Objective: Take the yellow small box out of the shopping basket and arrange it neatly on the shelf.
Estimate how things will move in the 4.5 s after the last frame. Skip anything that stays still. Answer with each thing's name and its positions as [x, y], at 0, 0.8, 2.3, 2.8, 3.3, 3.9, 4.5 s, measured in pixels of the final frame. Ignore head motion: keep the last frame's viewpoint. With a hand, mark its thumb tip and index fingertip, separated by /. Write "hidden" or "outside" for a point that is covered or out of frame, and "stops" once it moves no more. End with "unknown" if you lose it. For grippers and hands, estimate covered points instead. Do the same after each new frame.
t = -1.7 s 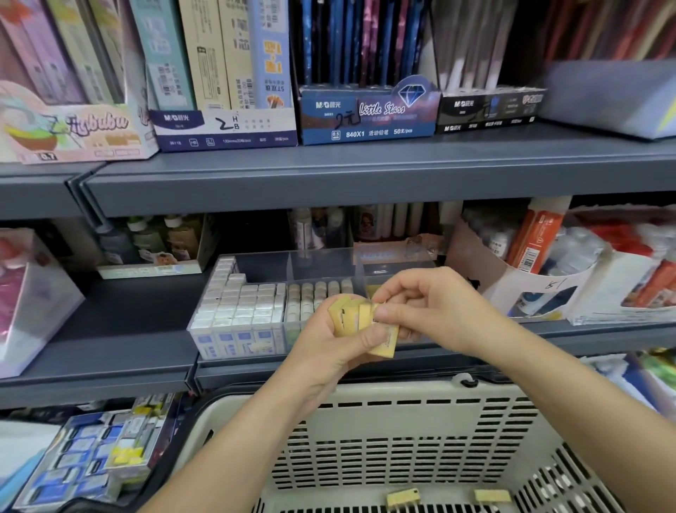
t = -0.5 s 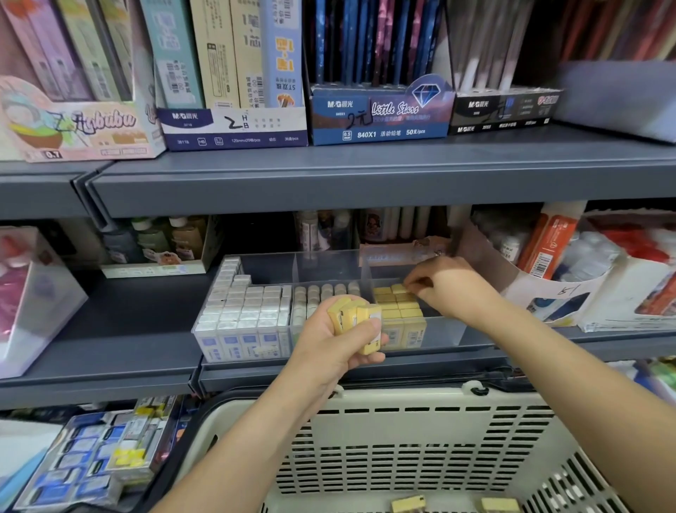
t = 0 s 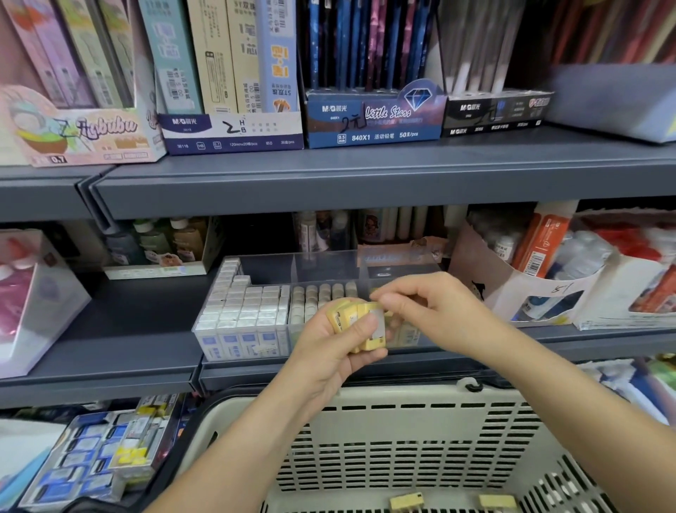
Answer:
small yellow box: [371, 327] [409, 324] hidden hidden hidden hidden hidden
small yellow box: [350, 317] [352, 328] [392, 333] [392, 339] [436, 288] [395, 310] [436, 304]
small yellow box: [337, 315] [347, 318] [370, 338] [369, 339] [363, 329] [357, 331] [363, 327]
left hand: [378, 321]/[373, 302] [387, 328]/[379, 316] [408, 354]/[410, 337] [404, 359]/[400, 335] [378, 328]/[379, 317] [366, 313]/[374, 313] [369, 327]/[372, 312]
right hand: [377, 302]/[365, 299] [423, 312]/[418, 306] [397, 332]/[388, 316] [383, 332]/[392, 329] [440, 283]/[436, 277] [403, 304]/[401, 301] [435, 295]/[421, 288]

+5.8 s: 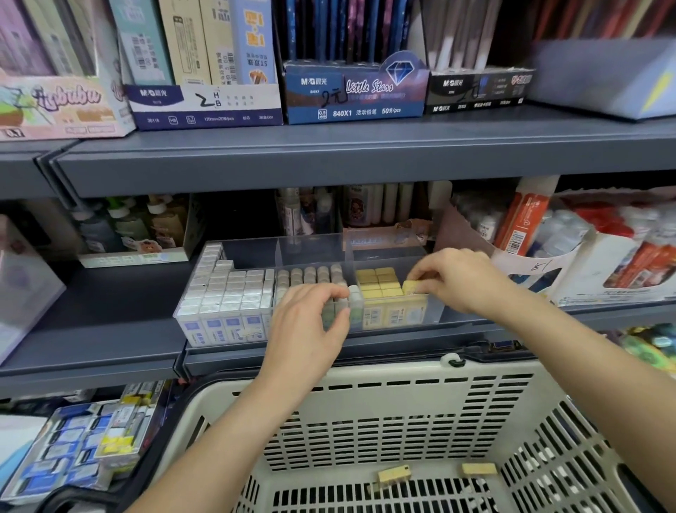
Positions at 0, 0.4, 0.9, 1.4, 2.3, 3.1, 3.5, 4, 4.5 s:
small yellow box: [394, 474] [394, 474] [394, 474] [394, 474] hidden [392, 476] [335, 484] [312, 478] [317, 478]
small yellow box: [478, 469] [478, 469] [466, 483] [458, 492] [388, 508] outside outside [291, 489] [295, 490]
left hand: [346, 305]/[352, 290] [364, 327]/[373, 314] [371, 485]/[374, 478] [369, 502]/outside [366, 502]/outside [347, 507]/[344, 500] [352, 496]/[344, 484] [318, 475]/[302, 460] [323, 474]/[307, 459]
right hand: [412, 279]/[404, 279] [424, 267]/[410, 267] outside/[455, 470] outside/[457, 499] outside/[375, 481] [385, 493]/[386, 450] [348, 505]/[345, 495] outside outside

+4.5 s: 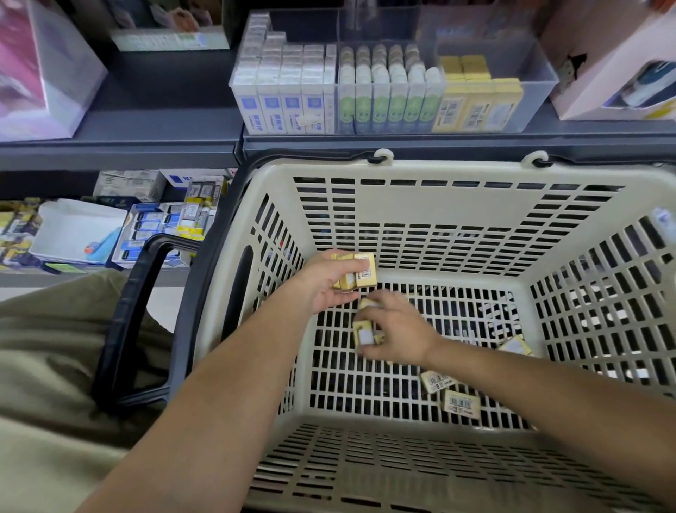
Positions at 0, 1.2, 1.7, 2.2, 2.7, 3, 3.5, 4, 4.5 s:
small yellow box: [364, 270] [369, 287] [355, 279] hidden hidden hidden hidden hidden hidden
small yellow box: [378, 336] [347, 297] [337, 293] [361, 298] [388, 252] [394, 208] [422, 116] [416, 112] [422, 118]
small yellow box: [363, 334] [383, 329] [384, 318] [406, 275] [457, 223] [490, 176] [543, 19] [505, 74] hidden
left hand: [370, 267]/[356, 257] [380, 288]/[370, 274] [366, 280]/[352, 265] [399, 284]/[391, 274] [440, 234]/[436, 211] [448, 188]/[451, 156] [469, 86]/[470, 47] [467, 85]/[464, 49] [471, 80]/[470, 50]
right hand: [356, 350]/[351, 317] [385, 298]/[389, 265] [375, 333]/[390, 315] [396, 285]/[395, 275] [439, 244]/[447, 220] [477, 191]/[479, 172] [544, 29]/[540, 14] [508, 65]/[500, 89] [454, 94]/[459, 38]

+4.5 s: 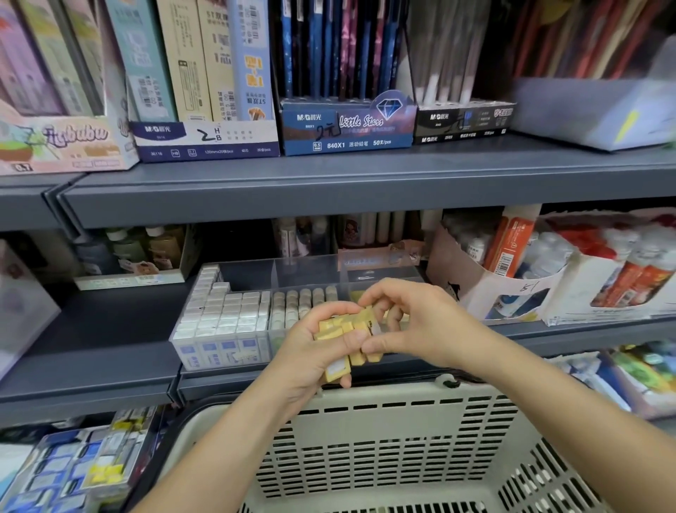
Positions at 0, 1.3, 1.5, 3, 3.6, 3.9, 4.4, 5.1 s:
small yellow box: [337, 367] [335, 365] [334, 363] [329, 362] [330, 362] [326, 357] [312, 346] [318, 305]
left hand: [369, 339]/[366, 310] [365, 329]/[358, 304] [364, 327]/[354, 296] [347, 327]/[348, 307] [348, 324]/[348, 307] [347, 315]/[356, 314] [331, 298]/[328, 299] [318, 296]/[321, 290]
right hand: [359, 346]/[355, 306] [407, 287]/[395, 294] [388, 285]/[380, 289] [415, 273]/[400, 262] [405, 283]/[390, 281] [342, 320]/[329, 307] [376, 252]/[372, 241] [331, 257]/[332, 273]

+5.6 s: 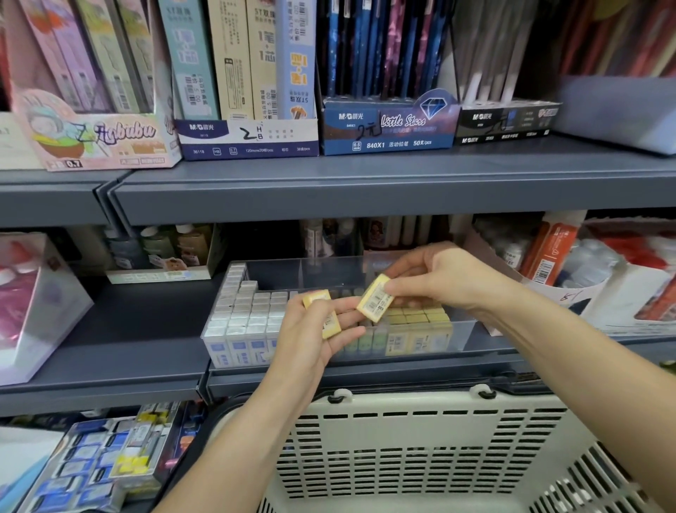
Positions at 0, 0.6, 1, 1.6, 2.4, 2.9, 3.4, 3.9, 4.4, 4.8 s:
small yellow box: [376, 297] [385, 284] [385, 287] [385, 287] hidden hidden hidden hidden hidden hidden
left hand: [337, 297]/[335, 290] [343, 300]/[336, 282] [347, 304]/[345, 285] [348, 319]/[347, 301] [479, 454]/[482, 431] outside outside outside outside outside
right hand: [381, 287]/[380, 279] [386, 275]/[378, 280] [357, 268]/[352, 272] [395, 252]/[385, 251] [513, 469]/[490, 443] outside outside outside outside outside

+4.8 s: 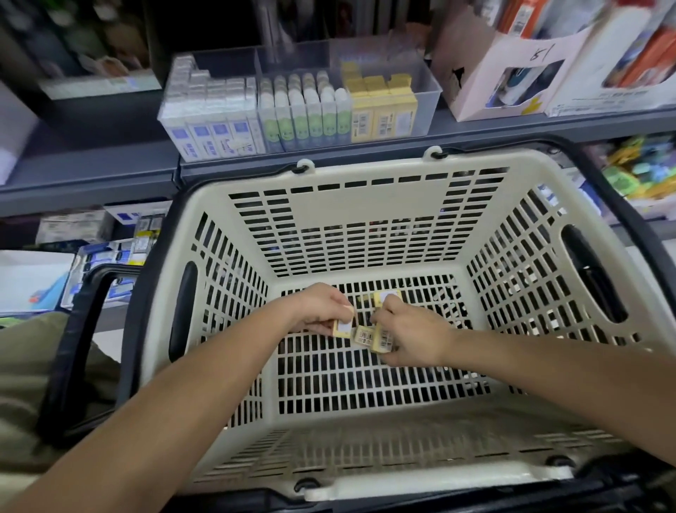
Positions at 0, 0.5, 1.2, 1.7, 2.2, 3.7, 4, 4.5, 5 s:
small yellow box: [343, 323] [329, 307] [345, 301] [349, 292] [339, 289] [288, 45] [285, 37] [280, 39] [253, 12]
small yellow box: [382, 338] [380, 332] [363, 293] [360, 283] [336, 273] [318, 93] [318, 92] [319, 94] [300, 83]
small yellow box: [387, 297] hidden hidden hidden [385, 304] [379, 42] [357, 53] [348, 42] [336, 27]
small yellow box: [472, 311] [472, 311] [472, 311] [472, 311] [392, 318] [339, 39] [333, 37] [326, 41] [333, 20]
left hand: [349, 319]/[356, 314] [345, 295]/[346, 303] [353, 269]/[367, 297] [376, 280]/[374, 280] [358, 285]/[347, 270] [334, 102]/[322, 73] [336, 106]/[324, 73] [337, 105]/[323, 71] [318, 79]/[309, 60]
right hand: [380, 355]/[372, 320] [375, 346]/[362, 322] [355, 311]/[344, 274] [345, 311]/[353, 265] [395, 329]/[383, 289] [392, 38]/[389, 24] [366, 44]/[354, 40] [341, 36]/[335, 54] [359, 57]/[353, 54]

